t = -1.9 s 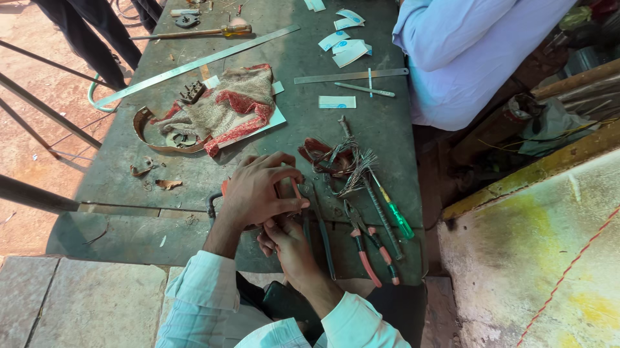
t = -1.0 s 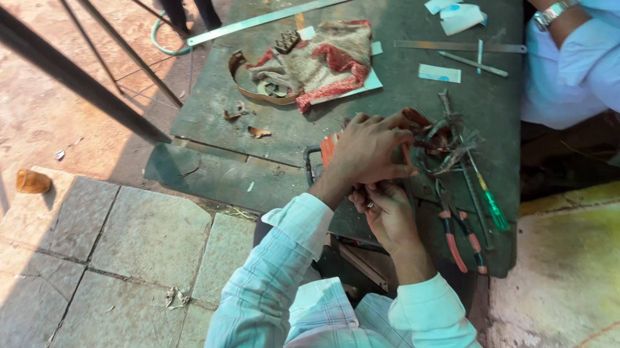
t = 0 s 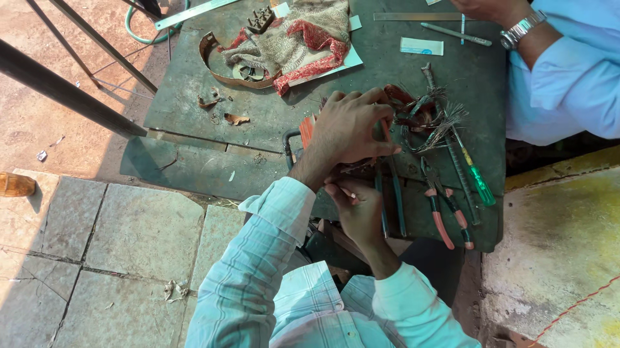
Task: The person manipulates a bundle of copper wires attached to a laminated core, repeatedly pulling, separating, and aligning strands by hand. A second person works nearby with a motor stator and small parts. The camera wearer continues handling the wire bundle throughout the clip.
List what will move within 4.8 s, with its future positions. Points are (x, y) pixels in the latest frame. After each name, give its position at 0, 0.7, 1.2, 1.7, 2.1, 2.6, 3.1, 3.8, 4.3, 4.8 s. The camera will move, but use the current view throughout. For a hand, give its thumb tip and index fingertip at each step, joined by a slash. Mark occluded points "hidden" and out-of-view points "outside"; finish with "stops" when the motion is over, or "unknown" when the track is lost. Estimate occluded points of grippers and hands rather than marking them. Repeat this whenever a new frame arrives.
bundle of loose copper wire strands: hidden hidden hidden hidden hidden hidden (357, 183) (468, 166) (425, 84) (408, 71)
left hand: (397, 156)/(387, 118) (397, 156)/(387, 117) (395, 153)/(386, 115) (397, 152)/(386, 112) (396, 154)/(383, 120) (392, 153)/(390, 116) (390, 147)/(384, 112) (399, 125)/(389, 105) (394, 119)/(392, 99) (383, 96)/(387, 83)
right hand: (328, 188)/(326, 181) (364, 180)/(359, 176) (359, 174)/(352, 171) (350, 171)/(357, 170) (371, 163)/(361, 174) (366, 186)/(357, 197) (372, 200)/(359, 200) (523, 181)/(498, 170) (483, 55)/(475, 39) (444, 47)/(440, 35)

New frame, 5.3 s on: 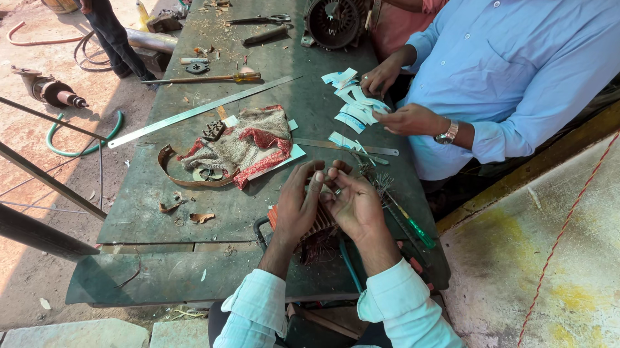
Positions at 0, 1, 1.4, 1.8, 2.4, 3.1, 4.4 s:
orange finned motor stator housing: (308, 218) (317, 223) (315, 224) (311, 222) (317, 222) (308, 223) (322, 220)
bundle of loose copper wire strands: (325, 176) (303, 169) (328, 182) (327, 180) (325, 178) (315, 177) (313, 175)
left hand: (320, 174)/(320, 162) (310, 167)/(310, 175) (333, 188)/(325, 191) (328, 186)/(322, 192) (327, 185)/(322, 190) (316, 180)/(321, 178) (312, 179)/(318, 188)
right hand: (343, 172)/(337, 166) (357, 243)/(350, 239) (321, 270)/(317, 260) (350, 262)/(339, 265) (428, 283)/(410, 284) (324, 201)/(319, 188) (350, 257)/(357, 252)

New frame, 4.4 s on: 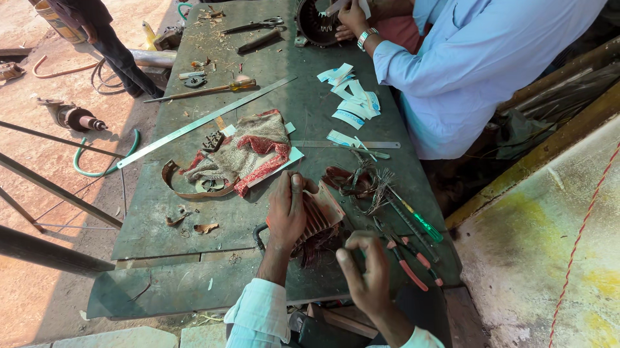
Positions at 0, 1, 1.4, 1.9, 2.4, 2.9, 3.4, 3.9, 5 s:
orange finned motor stator housing: (310, 216) (310, 219) (309, 220) (304, 219) (295, 219) (299, 219) (306, 219) (310, 217) (310, 211)
bundle of loose copper wire strands: (297, 172) (301, 174) (303, 175) (292, 172) (283, 165) (288, 168) (289, 167) (295, 165) (304, 166)
left hand: (296, 176)/(304, 184) (300, 179)/(306, 190) (303, 179)/(306, 190) (292, 176)/(298, 188) (287, 170)/(292, 172) (288, 173)/(295, 170) (290, 173)/(296, 178) (298, 174)/(296, 181) (306, 174)/(304, 174)
right hand: (340, 249)/(347, 244) (348, 228)/(324, 251) (330, 261)/(329, 279) (461, 265)/(445, 273) (293, 184)/(282, 160) (300, 181)/(316, 155) (323, 209)/(332, 189) (309, 279)/(307, 252) (320, 247)/(327, 263)

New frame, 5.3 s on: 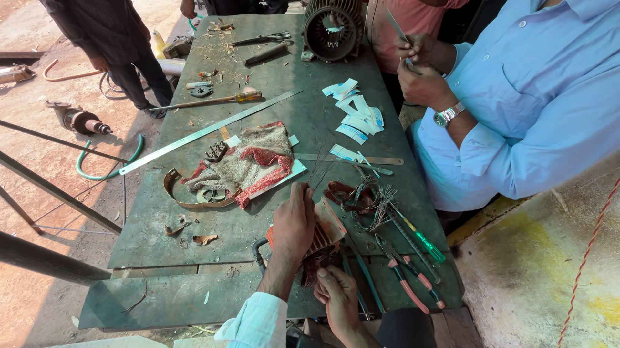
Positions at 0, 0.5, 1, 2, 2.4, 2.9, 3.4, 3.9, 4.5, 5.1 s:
bundle of loose copper wire strands: (310, 186) (294, 185) (293, 182) (287, 171) (294, 177) (296, 174) (297, 176) (298, 178) stops
left hand: (313, 193)/(307, 190) (295, 192)/(294, 195) (291, 186)/(293, 185) (287, 186)/(292, 191) (292, 189)/(297, 196) (295, 188)/(297, 196) (296, 192)/(298, 198) (295, 191)/(298, 198) (304, 200)/(303, 199) (303, 195)/(297, 200)
right hand: (323, 271)/(331, 291) (419, 317)/(417, 337) (308, 202)/(304, 187) (337, 226)/(330, 210) (372, 209)/(349, 200) (411, 167)/(378, 190) (309, 303)/(308, 271) (336, 273)/(323, 281) (345, 282)/(334, 284) (369, 276)/(360, 275)

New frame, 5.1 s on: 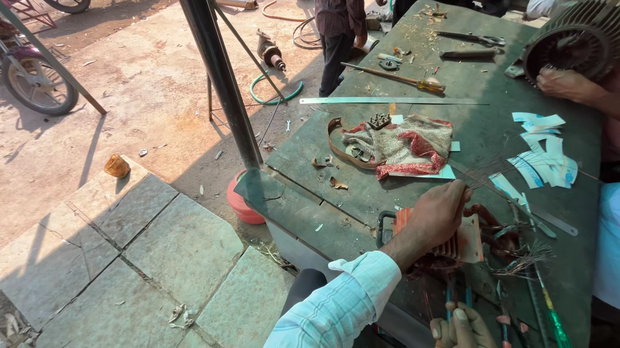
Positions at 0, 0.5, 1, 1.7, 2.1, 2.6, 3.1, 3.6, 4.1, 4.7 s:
orange finned motor stator housing: (438, 238) (438, 239) (442, 229) (446, 237) (450, 237) (439, 234) (456, 232) (449, 231) (445, 228) (444, 229)
bundle of loose copper wire strands: (475, 180) (476, 184) (470, 187) (472, 186) (476, 186) (380, 180) (410, 167) (396, 163) (440, 169) (482, 198)
left hand: (470, 195)/(459, 196) (469, 200)/(462, 199) (465, 202)/(458, 201) (467, 196)/(457, 200) (470, 198)/(459, 203) (382, 196)/(386, 200) (412, 178)/(420, 192) (394, 170)/(398, 183) (441, 188)/(437, 194) (472, 209)/(460, 209)
right hand: (466, 312)/(455, 304) (468, 327)/(461, 319) (464, 319)/(452, 309) (425, 312)/(420, 301) (436, 303)/(425, 293) (439, 300)/(428, 291) (409, 293)/(399, 284) (403, 273)/(395, 268) (439, 318)/(426, 311) outside

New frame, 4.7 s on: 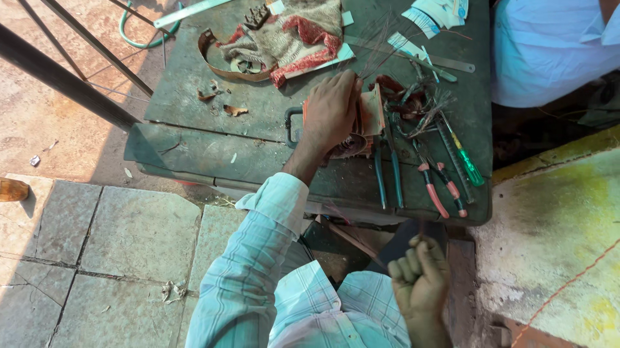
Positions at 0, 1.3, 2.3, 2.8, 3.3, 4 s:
orange finned motor stator housing: (344, 118) (351, 124) (351, 124) (357, 124) (352, 126) (353, 127)
bundle of loose copper wire strands: (364, 70) (351, 133) (321, 141) (367, 60) (377, 66) (375, 65)
left hand: (359, 85)/(350, 91) (341, 163)/(361, 172) (302, 181)/(312, 205) (357, 77)/(346, 96) (377, 87)/(363, 99) (375, 87)/(362, 99)
right hand: (427, 241)/(417, 240) (415, 152)/(405, 162) (401, 169)/(399, 162) (338, 176)/(336, 167) (363, 160)/(356, 174) (362, 167)/(351, 173)

